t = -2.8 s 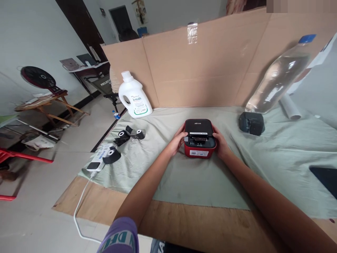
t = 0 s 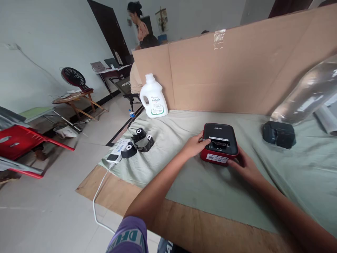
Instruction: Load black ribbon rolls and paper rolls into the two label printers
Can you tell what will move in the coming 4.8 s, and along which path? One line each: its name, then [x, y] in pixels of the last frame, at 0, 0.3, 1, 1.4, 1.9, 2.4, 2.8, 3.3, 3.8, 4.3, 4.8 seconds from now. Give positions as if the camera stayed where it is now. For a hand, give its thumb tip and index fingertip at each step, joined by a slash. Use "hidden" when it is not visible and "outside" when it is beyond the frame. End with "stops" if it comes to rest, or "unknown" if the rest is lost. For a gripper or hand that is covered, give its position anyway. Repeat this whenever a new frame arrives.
red and black label printer: [219, 143] [190, 130] [157, 120] stops
small dark blue label printer: [279, 134] [279, 134] [279, 134] [279, 134] [279, 133] [234, 145] [211, 154] [213, 159] stops
left hand: [213, 140]/[213, 133] [182, 123]/[183, 120] [148, 115]/[149, 112] [210, 165]/[215, 159] [227, 186]/[230, 175] [209, 161]/[214, 156] [200, 155]/[205, 145] [201, 151]/[203, 150] [201, 151]/[201, 154] [203, 151]/[205, 144] [206, 147]/[207, 142]
right hand: [227, 159]/[229, 142] [192, 144]/[198, 125] [159, 127]/[163, 114] [251, 152]/[251, 149] [267, 134]/[294, 129] [226, 154]/[243, 136] [202, 160]/[219, 144] [226, 145]/[224, 142] [229, 146]/[227, 144] stops

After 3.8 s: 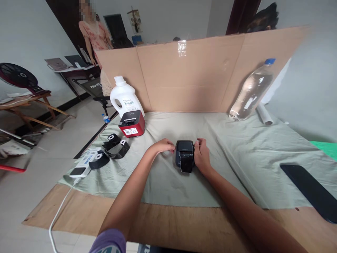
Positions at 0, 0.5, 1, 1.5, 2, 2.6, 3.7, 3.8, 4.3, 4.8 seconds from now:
black ribbon roll with white core: [124, 146] [124, 146] [124, 146] [124, 146] [124, 146] hidden [142, 133] [161, 137] [180, 138] [184, 148]
black ribbon roll with white core and loose tail: hidden hidden hidden [185, 149] [186, 145] [126, 151] [125, 159] stops
left hand: [175, 149]/[175, 152] [176, 149]/[179, 142] [178, 145]/[180, 140] [176, 133]/[175, 140] [183, 150]/[183, 146] [129, 152]/[129, 152] [137, 134]/[136, 124] [157, 138]/[155, 128] [181, 153]/[173, 138] [189, 162]/[179, 148]
right hand: [197, 141]/[196, 139] [198, 141]/[196, 139] [197, 141]/[196, 140] [197, 141]/[196, 139] [196, 141]/[196, 139] [197, 141]/[196, 139] [192, 137]/[191, 135] [186, 134]/[182, 135] [184, 134]/[183, 135] [188, 143]/[185, 144]

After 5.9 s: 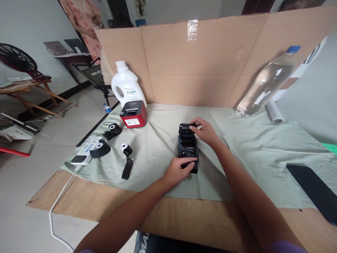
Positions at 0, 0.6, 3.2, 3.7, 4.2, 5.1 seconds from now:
red and black label printer: [134, 115] [134, 115] [131, 113] [138, 112] [192, 140] [193, 142]
small dark blue label printer: [188, 146] [187, 149] [243, 124] stops
left hand: [194, 163]/[198, 160] [195, 163]/[199, 160] [122, 112]/[122, 111] [132, 115]/[137, 116] [177, 142]/[177, 131] [178, 144]/[179, 139]
right hand: [192, 127]/[190, 124] [190, 141]/[185, 134] [139, 123]/[144, 110] unknown

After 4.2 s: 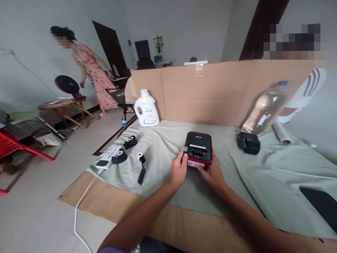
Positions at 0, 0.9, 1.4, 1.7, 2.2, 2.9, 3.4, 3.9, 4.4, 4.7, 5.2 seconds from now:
red and black label printer: [199, 150] [198, 153] [199, 153] [198, 153] [195, 153] [194, 154] [191, 154] [188, 148] [188, 149] [190, 150] [194, 152]
black ribbon roll with white core and loose tail: [142, 158] [142, 158] [142, 158] [142, 158] [142, 158] [142, 158] [142, 158] [142, 158] [142, 158] [136, 159] [164, 138]
thin black ribbon roll: hidden hidden hidden [195, 146] [195, 146] [192, 145] [182, 133] [142, 140] stops
left hand: [185, 153]/[186, 144] [186, 155]/[187, 151] [187, 157]/[188, 152] [188, 159]/[188, 151] [188, 159]/[184, 148] [187, 159]/[184, 147] [189, 159]/[185, 146] [191, 162]/[185, 145] [190, 160]/[188, 146] [190, 162]/[189, 147] [189, 162]/[186, 149]

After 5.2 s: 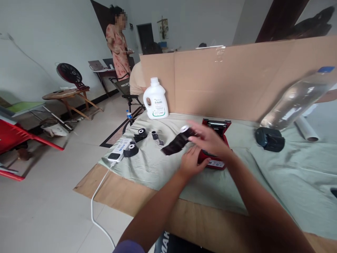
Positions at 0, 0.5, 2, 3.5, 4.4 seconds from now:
black ribbon roll with white core and loose tail: [185, 134] [218, 138] [218, 147] hidden hidden
left hand: [208, 159]/[204, 145] [208, 157]/[203, 143] [216, 158]/[220, 157] [208, 153]/[208, 145] [207, 154]/[207, 145]
right hand: [191, 137]/[186, 122] [223, 139]/[215, 140] [229, 122]/[228, 125] [226, 146]/[220, 133] [227, 145]/[219, 136]

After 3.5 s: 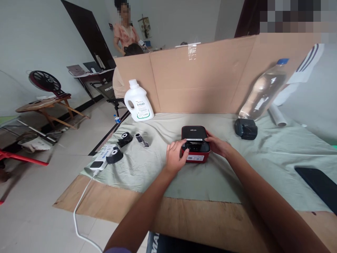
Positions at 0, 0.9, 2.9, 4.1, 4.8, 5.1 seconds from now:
red and black label printer: [195, 144] [195, 144] [193, 141] [146, 123] [144, 122] [144, 121]
right hand: [204, 140]/[199, 129] [205, 139]/[199, 131] [194, 156]/[199, 138] [150, 131]/[154, 116] [204, 138]/[206, 130] [234, 141]/[235, 138]

